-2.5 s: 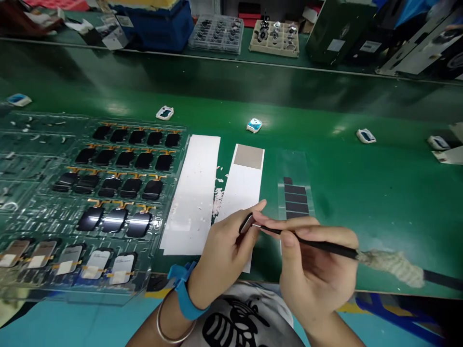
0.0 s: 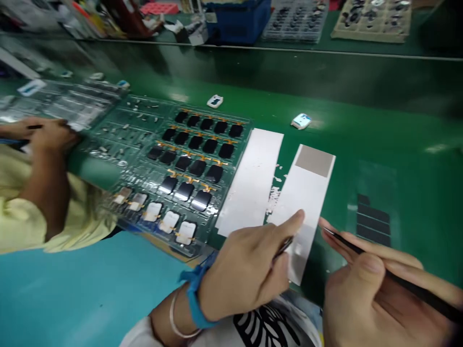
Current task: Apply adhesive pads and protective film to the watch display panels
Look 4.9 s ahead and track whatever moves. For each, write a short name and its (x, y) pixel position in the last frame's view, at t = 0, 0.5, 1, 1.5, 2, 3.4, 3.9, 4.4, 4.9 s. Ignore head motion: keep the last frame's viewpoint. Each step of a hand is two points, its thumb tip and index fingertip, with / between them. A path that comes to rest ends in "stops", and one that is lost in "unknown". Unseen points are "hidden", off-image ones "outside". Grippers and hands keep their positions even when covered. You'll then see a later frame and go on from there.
black tweezers with taped handle: hidden hidden hidden (308, 270) (336, 238) (337, 211) (332, 222) (391, 164) (392, 172)
watch display panel with flex cable: (284, 247) (157, 175) stops
watch display panel with flex cable: (169, 184) (169, 184) (191, 194) (282, 225) (280, 218) (282, 217) (283, 218) (317, 253) (318, 255)
left hand: (272, 242)/(290, 208) (156, 175)/(159, 167) (195, 190)/(195, 195) (295, 223)/(297, 225) (291, 215)/(294, 217) (292, 218)/(288, 218) (293, 217)/(287, 218) (320, 256)/(327, 252) (319, 261)/(325, 255)

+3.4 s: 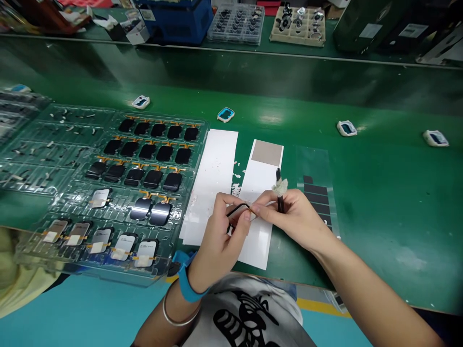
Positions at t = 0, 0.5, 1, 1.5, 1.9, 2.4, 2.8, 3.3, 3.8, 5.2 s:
black tweezers with taped handle: (280, 196) (279, 206) (318, 147) (320, 154) (319, 153) (319, 152) (355, 232) (339, 229) (437, 235) (417, 168)
watch display panel with flex cable: (238, 212) (240, 212) (275, 237) (277, 238) (276, 237) (274, 227) (256, 215) (260, 215) (260, 220) (289, 226)
small gray adhesive pad: hidden hidden hidden hidden (273, 164) (269, 169) (263, 215) (265, 217) hidden hidden
left hand: (246, 211)/(244, 212) (247, 210)/(244, 211) (276, 238)/(282, 233) (278, 243)/(282, 236) (278, 242)/(281, 235) (275, 230)/(279, 227) (251, 204)/(255, 208) (257, 207)/(262, 208) (271, 215)/(259, 215) (297, 228)/(303, 224)
right hand: (248, 209)/(250, 218) (252, 208)/(253, 219) (291, 142)/(297, 149) (291, 152)/(298, 156) (291, 150)/(297, 155) (292, 152)/(297, 157) (315, 215)/(324, 220) (303, 215)/(312, 220) (369, 206)/(384, 209) (365, 169)/(372, 171)

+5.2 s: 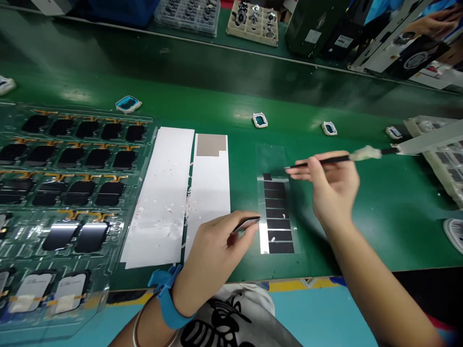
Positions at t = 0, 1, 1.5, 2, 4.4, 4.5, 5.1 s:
black tweezers with taped handle: (341, 159) (314, 246) (314, 242) (314, 247) hidden (300, 206) (221, 246)
watch display panel with flex cable: (246, 225) (235, 216) (235, 216) (235, 215) (8, 234) stops
watch display panel with flex cable: (60, 235) (60, 235) (60, 235) (60, 235) (43, 231) (113, 238) (196, 217)
left hand: (252, 227)/(259, 221) (238, 222)/(245, 189) (237, 223)/(244, 189) (234, 221)/(245, 189) (63, 225)/(63, 234) (105, 233)/(118, 235) (205, 213)/(211, 214)
right hand: (305, 162)/(312, 164) (268, 229)/(278, 231) (268, 226)/(278, 228) (265, 229)/(276, 231) unknown

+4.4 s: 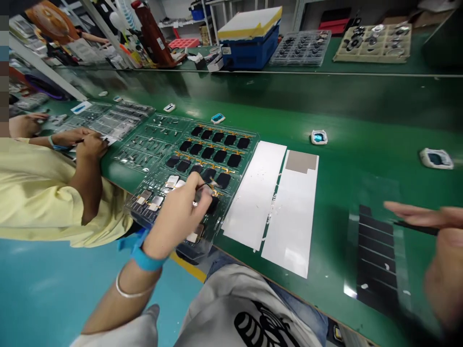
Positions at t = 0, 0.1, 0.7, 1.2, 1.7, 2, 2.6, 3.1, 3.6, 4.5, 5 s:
black tweezers with taped handle: hidden (458, 258) (316, 255) (340, 216) (343, 216) (338, 234) (365, 193) (350, 156) (351, 164) (393, 253) (446, 275)
watch display panel with flex cable: (203, 191) (243, 210) (292, 218) (296, 225) (297, 222) (296, 222) (299, 224) (308, 233) (305, 228) (296, 221) (292, 221)
small gray adhesive pad: hidden hidden hidden hidden hidden hidden hidden (303, 169) (300, 179) (299, 224) hidden
left hand: (210, 191)/(209, 196) (241, 205)/(244, 209) (299, 220)/(304, 223) (303, 223)/(297, 224) (302, 222)/(298, 222) (301, 220)/(298, 222) (304, 225)/(300, 225) (309, 237)/(311, 240) (308, 233)/(311, 235) (294, 214)/(299, 217) (299, 216)/(286, 217)

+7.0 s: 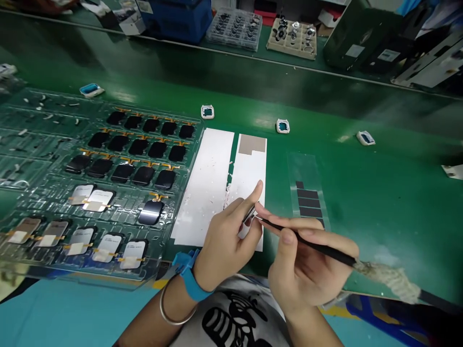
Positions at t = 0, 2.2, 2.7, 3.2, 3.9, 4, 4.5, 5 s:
black tweezers with taped handle: (347, 260) hidden hidden (309, 237) (279, 225) (273, 228) (260, 231) (277, 187)
watch display panel with flex cable: (248, 219) (139, 215) (126, 204) (128, 202) stops
watch display panel with flex cable: (150, 213) (150, 213) (150, 213) (182, 213) (241, 213) stops
left hand: (254, 218)/(262, 180) (143, 220)/(157, 196) (125, 196)/(142, 190) (146, 201)/(147, 204) (250, 206)/(251, 209) (250, 206)/(251, 207) (247, 209)/(250, 209) (243, 207)/(240, 211)

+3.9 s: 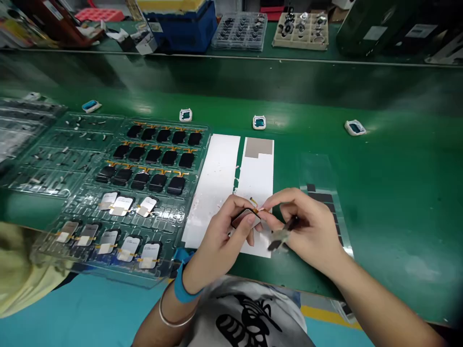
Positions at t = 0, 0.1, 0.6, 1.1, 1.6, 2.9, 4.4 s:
black tweezers with taped handle: (284, 232) (279, 236) (266, 238) (282, 193) (278, 206) (283, 143) (323, 224)
watch display panel with flex cable: (245, 219) (244, 215) (244, 217) (245, 217) (243, 215) (272, 235) (249, 214)
small gray adhesive pad: hidden hidden hidden hidden hidden (253, 156) (255, 215)
left hand: (254, 213)/(256, 214) (255, 212)/(257, 213) (252, 215)/(256, 214) (248, 213)/(245, 216) (248, 213)/(246, 215) (272, 240)/(275, 238) (247, 206)/(251, 207)
right hand: (264, 212)/(265, 213) (266, 213)/(263, 211) (267, 207)/(261, 208) (253, 209)/(257, 221) (254, 213)/(257, 223) (263, 147)/(270, 146) (285, 214)/(295, 216)

